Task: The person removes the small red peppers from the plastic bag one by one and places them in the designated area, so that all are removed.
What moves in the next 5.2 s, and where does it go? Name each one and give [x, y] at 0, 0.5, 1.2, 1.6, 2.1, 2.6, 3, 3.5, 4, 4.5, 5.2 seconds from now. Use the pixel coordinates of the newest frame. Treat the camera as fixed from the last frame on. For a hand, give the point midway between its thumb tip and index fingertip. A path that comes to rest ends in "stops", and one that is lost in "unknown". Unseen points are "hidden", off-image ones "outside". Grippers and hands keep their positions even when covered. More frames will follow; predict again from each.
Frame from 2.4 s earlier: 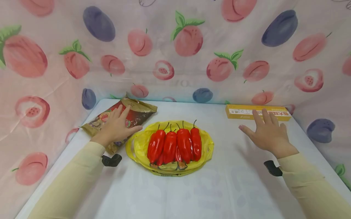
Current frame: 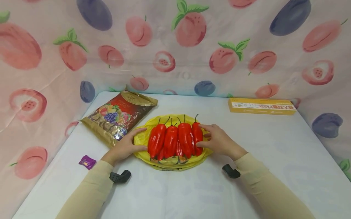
red pepper: [198, 138] [198, 138] [199, 137] [199, 135] [207, 129] [226, 125] [245, 127] [266, 133] [281, 138] [288, 140] [295, 144]
right hand: [198, 135] [194, 137] [195, 136] [197, 134] [204, 127] [223, 123] [243, 125] [265, 131] [281, 136] [289, 139] [297, 143]

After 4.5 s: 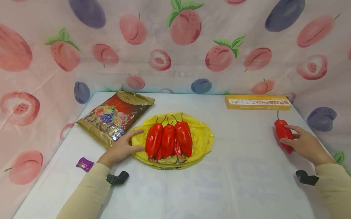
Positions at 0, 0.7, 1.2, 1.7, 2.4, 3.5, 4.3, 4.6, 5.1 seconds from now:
red pepper: [284, 136] [291, 139] [291, 138] [291, 137] [289, 135] stops
right hand: [285, 134] [293, 138] [293, 137] [294, 136] [291, 133] [240, 121] [196, 133] [189, 135] [182, 137]

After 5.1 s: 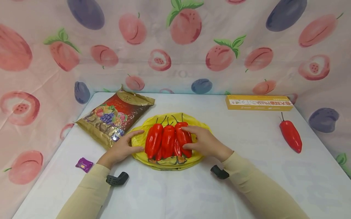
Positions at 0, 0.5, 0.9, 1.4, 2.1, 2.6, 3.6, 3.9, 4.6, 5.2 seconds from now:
red pepper: [184, 139] [184, 139] [183, 139] [184, 139] [185, 138] [193, 133] [234, 126] [245, 127] [262, 129] [269, 132]
right hand: [182, 137] [181, 137] [179, 137] [180, 137] [182, 136] [190, 131] [232, 124] [243, 124] [261, 126] [269, 129]

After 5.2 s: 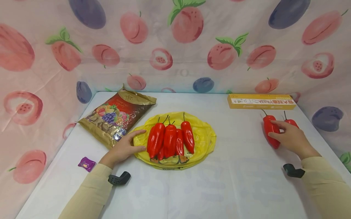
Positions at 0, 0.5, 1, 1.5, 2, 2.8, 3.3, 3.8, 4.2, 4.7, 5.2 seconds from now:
right hand: [272, 128] [275, 130] [276, 130] [277, 130] [278, 130] [279, 124] [255, 117] [224, 122] [205, 127] [185, 131] [172, 133]

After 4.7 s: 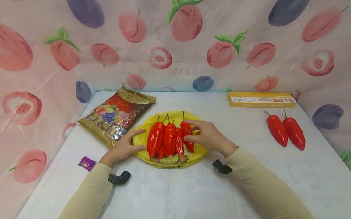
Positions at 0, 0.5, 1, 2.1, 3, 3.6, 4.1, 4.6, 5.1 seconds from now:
red pepper: [170, 140] [170, 140] [170, 140] [169, 139] [169, 139] [171, 134] [175, 125] [192, 115] [213, 113]
right hand: [185, 130] [171, 132] [167, 134] [164, 138] [165, 136] [168, 130] [172, 123] [189, 115] [211, 112]

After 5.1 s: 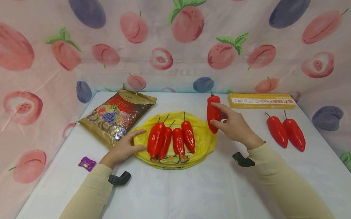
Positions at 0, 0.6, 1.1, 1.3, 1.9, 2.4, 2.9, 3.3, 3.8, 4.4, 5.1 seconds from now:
red pepper: [213, 114] [237, 118] [251, 124] [254, 126] [258, 127] stops
right hand: [212, 112] [235, 116] [249, 122] [252, 124] [256, 126] stops

